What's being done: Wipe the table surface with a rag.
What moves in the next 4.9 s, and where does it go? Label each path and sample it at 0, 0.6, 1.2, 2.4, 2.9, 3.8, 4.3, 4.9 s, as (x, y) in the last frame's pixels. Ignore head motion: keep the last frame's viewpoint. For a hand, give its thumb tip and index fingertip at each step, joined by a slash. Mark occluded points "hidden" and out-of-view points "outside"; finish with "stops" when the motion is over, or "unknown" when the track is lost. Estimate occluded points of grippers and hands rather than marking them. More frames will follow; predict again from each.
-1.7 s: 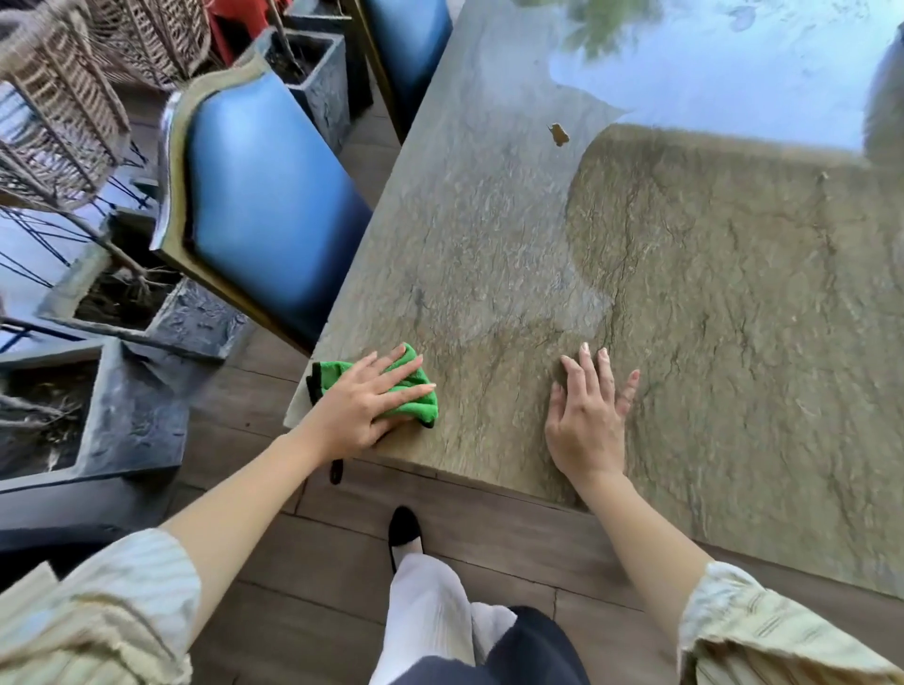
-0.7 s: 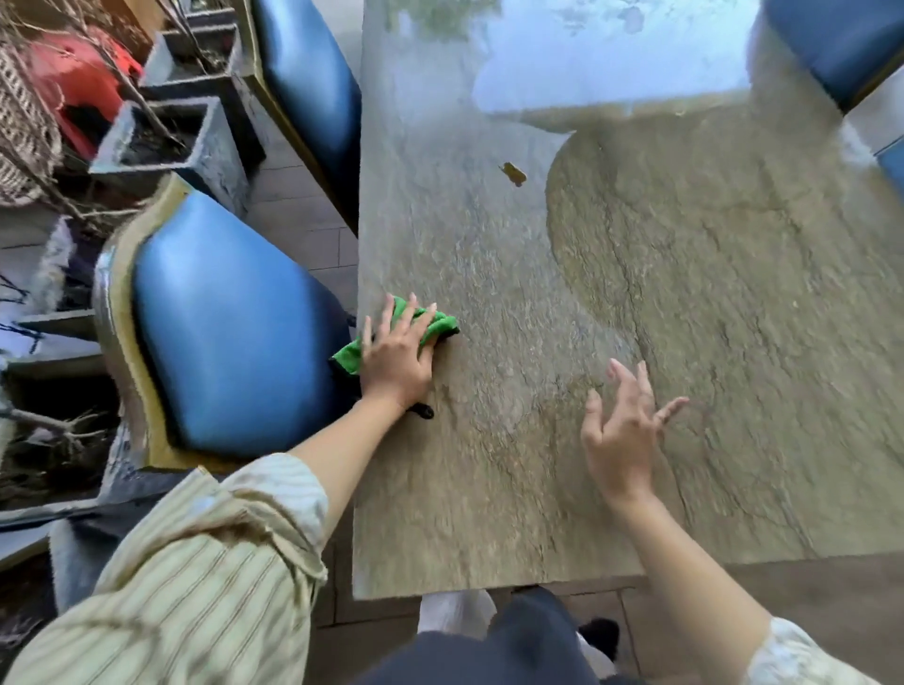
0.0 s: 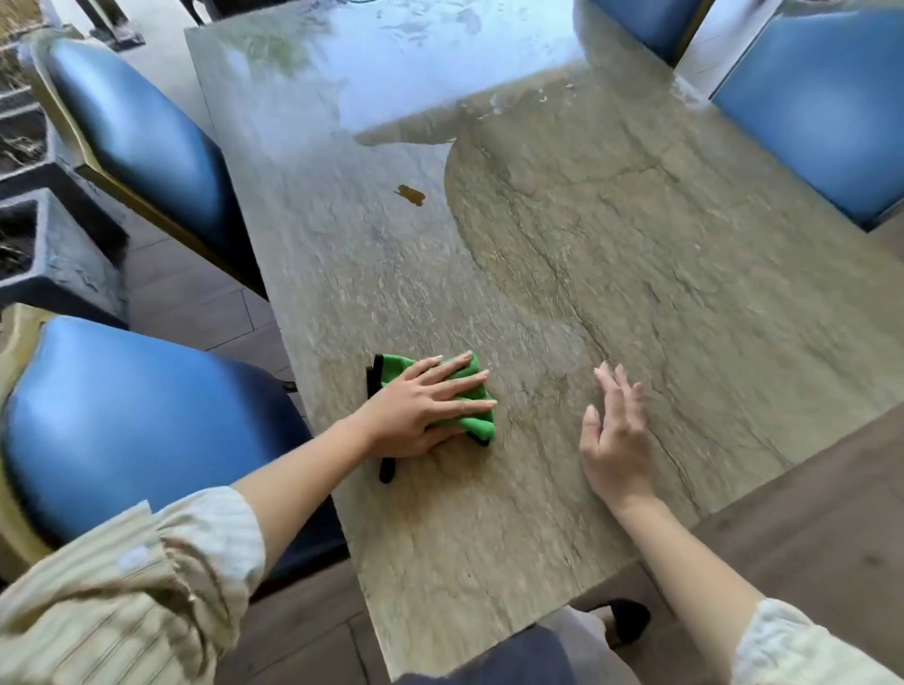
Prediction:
green rag with black trim: (432, 395) (534, 359) (579, 332) (348, 304) (335, 335) (334, 202) (452, 221) (384, 199)
left hand: (460, 420)/(487, 398) (578, 391)/(596, 360) (621, 357)/(636, 327) (377, 329)/(393, 296) (326, 355)/(360, 358) (364, 195)/(366, 174) (479, 243)/(494, 228) (426, 213)/(429, 189)
right hand: (598, 407)/(599, 371) (639, 385)/(650, 366) (649, 369)/(661, 349) (462, 330)/(487, 317) (473, 317)/(504, 301) (503, 277)/(528, 264) (511, 276)/(535, 257) (512, 275)/(536, 255)

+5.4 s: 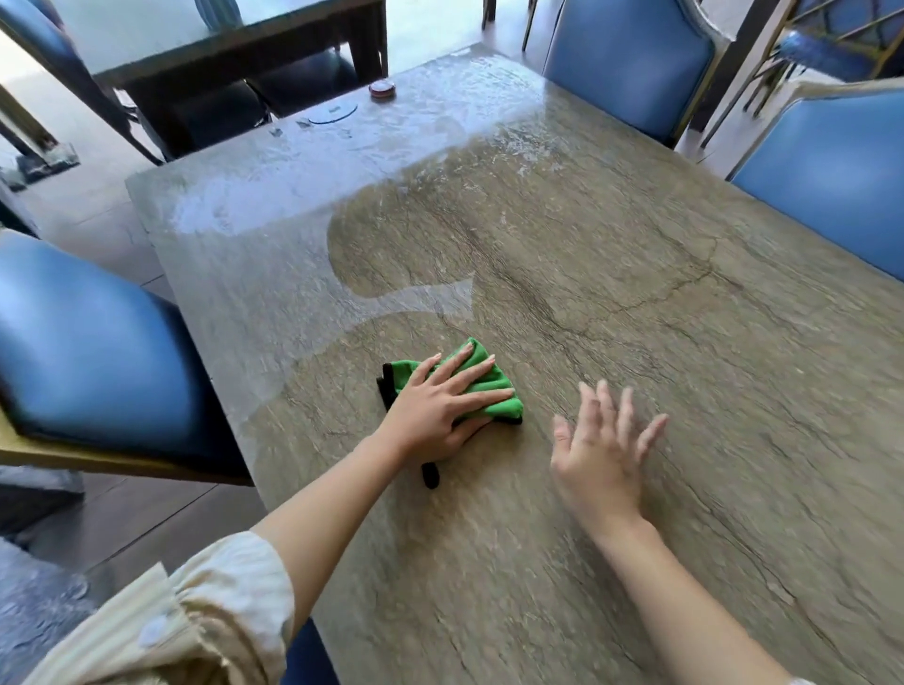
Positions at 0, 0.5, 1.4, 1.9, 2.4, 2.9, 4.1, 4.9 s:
green rag with black trim: (452, 387) (441, 275) (352, 414) (338, 457) (355, 478) (358, 482) (292, 388) (257, 267)
left hand: (488, 413)/(505, 389) (478, 278)/(478, 255) (393, 434)/(404, 401) (394, 483)/(395, 435) (405, 503)/(411, 460) (389, 528)/(416, 492) (302, 452)/(340, 416) (257, 301)/(293, 281)
right hand: (561, 417)/(588, 388) (493, 391)/(525, 347) (480, 477)/(505, 431) (472, 587)/(510, 524) (471, 594)/(510, 522) (467, 592)/(506, 519) (360, 492)/(421, 468) (300, 317)/(360, 321)

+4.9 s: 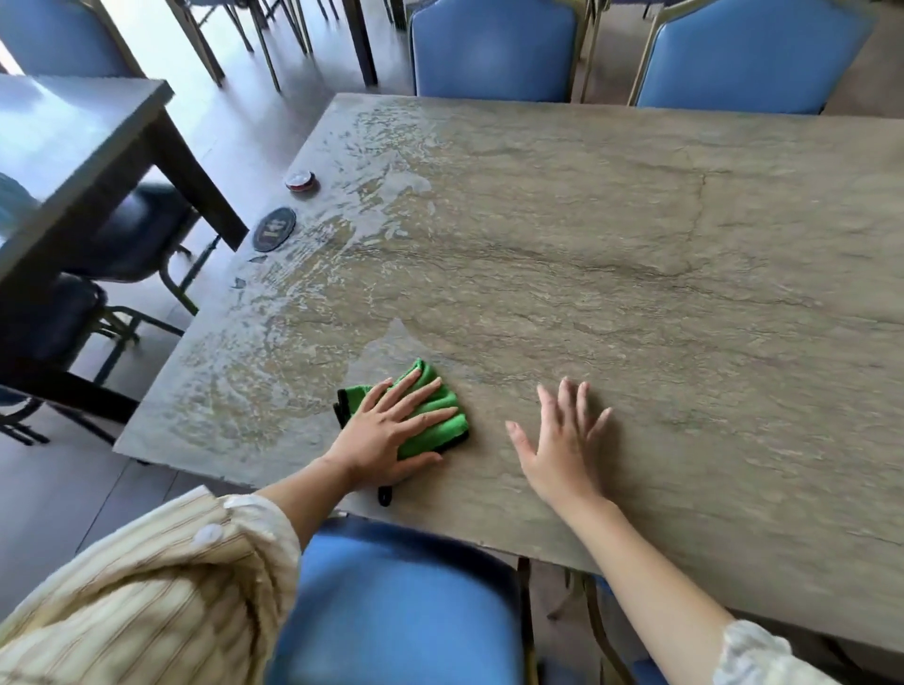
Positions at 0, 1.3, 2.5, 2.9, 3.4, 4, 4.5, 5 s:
green rag with black trim: (404, 412) (362, 437) (504, 451) (261, 418) (170, 387) (192, 353) (223, 355) (245, 421)
left hand: (438, 442)/(447, 398) (374, 470)/(406, 450) (523, 487)/(550, 461) (294, 441)/(309, 411) (210, 397)/(216, 370) (216, 363)/(235, 339) (258, 367)/(270, 340) (275, 444)/(292, 414)
right hand: (509, 420)/(541, 384) (465, 408)/(496, 376) (582, 438)/(611, 410) (408, 442)/(436, 401) (313, 397)/(345, 363) (299, 373)/(331, 344) (287, 391)/(325, 358) (300, 396)/(337, 361)

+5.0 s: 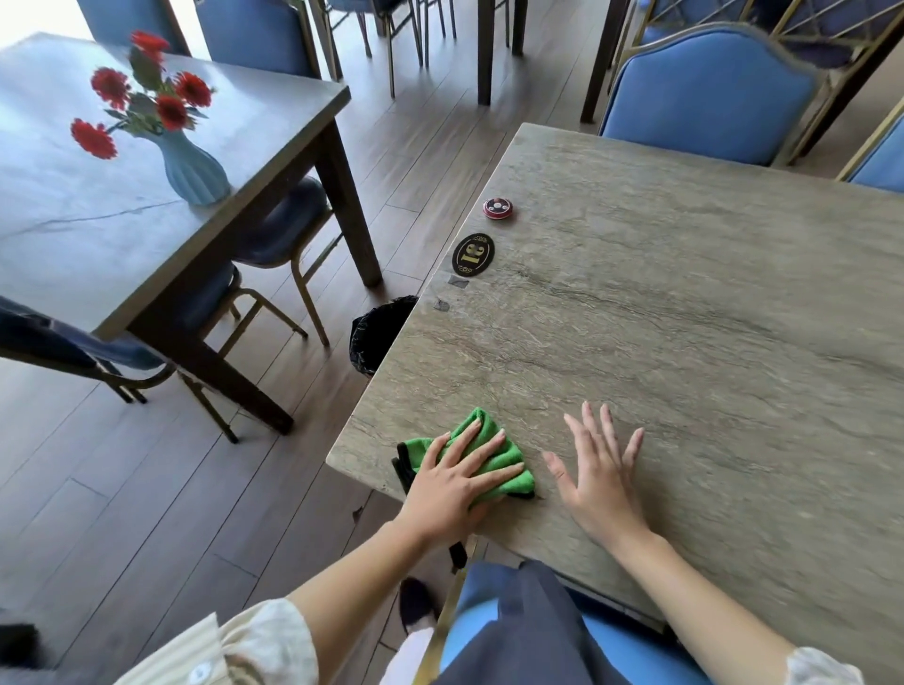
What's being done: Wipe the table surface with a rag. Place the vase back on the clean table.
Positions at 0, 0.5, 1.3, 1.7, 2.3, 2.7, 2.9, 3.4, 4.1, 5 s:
green rag with black trim: (466, 459) (439, 320) (519, 293) (524, 267) (452, 387) (417, 419) (386, 416) (255, 405) (107, 284) (142, 244)
left hand: (498, 491)/(518, 462) (465, 336)/(478, 321) (524, 311)/(550, 304) (545, 279)/(559, 263) (447, 387)/(447, 344) (401, 426)/(400, 412) (375, 415)/(386, 401) (208, 390)/(228, 391) (57, 281)/(67, 257) (103, 224)/(107, 217)
right hand: (546, 450)/(567, 414) (521, 382)/(552, 366) (530, 354)/(556, 355) (536, 354)/(562, 352) (494, 375)/(508, 382) (413, 419)/(438, 430) (390, 417)/(403, 419) (257, 391)/(268, 381) (121, 278)/(115, 274) unknown

